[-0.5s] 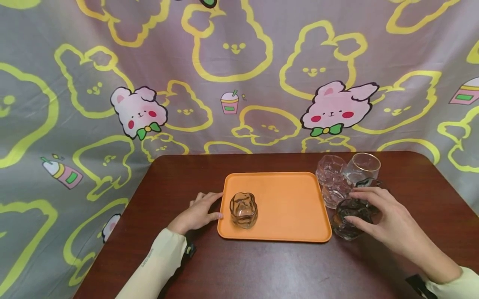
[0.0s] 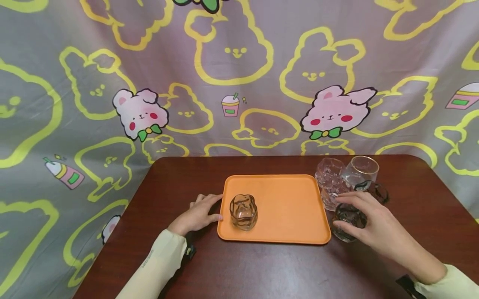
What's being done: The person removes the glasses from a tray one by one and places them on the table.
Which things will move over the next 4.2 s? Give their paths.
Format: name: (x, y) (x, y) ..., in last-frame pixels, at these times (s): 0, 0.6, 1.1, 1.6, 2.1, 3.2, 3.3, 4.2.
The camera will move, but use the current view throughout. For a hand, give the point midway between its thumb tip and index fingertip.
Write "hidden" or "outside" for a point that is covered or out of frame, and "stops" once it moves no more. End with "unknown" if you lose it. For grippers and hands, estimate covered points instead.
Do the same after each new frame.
smoky gray faceted glass: (243, 212) (243, 212) (243, 212) (243, 212) (243, 211) (243, 212) (243, 212) (277, 194)
right hand: (335, 214) (290, 208) (264, 203) (245, 204) (236, 207) (236, 209) (236, 209) (271, 188)

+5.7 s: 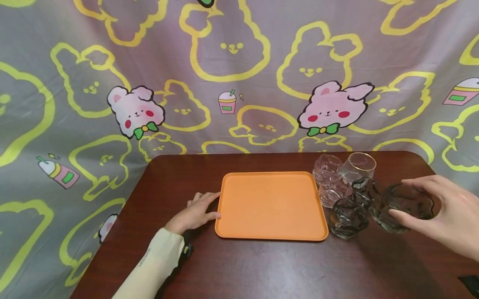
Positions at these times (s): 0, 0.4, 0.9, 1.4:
smoky gray faceted glass: (403, 208) (403, 226) (390, 229) (389, 229)
right hand: (397, 199) (401, 217) (389, 224) (398, 223)

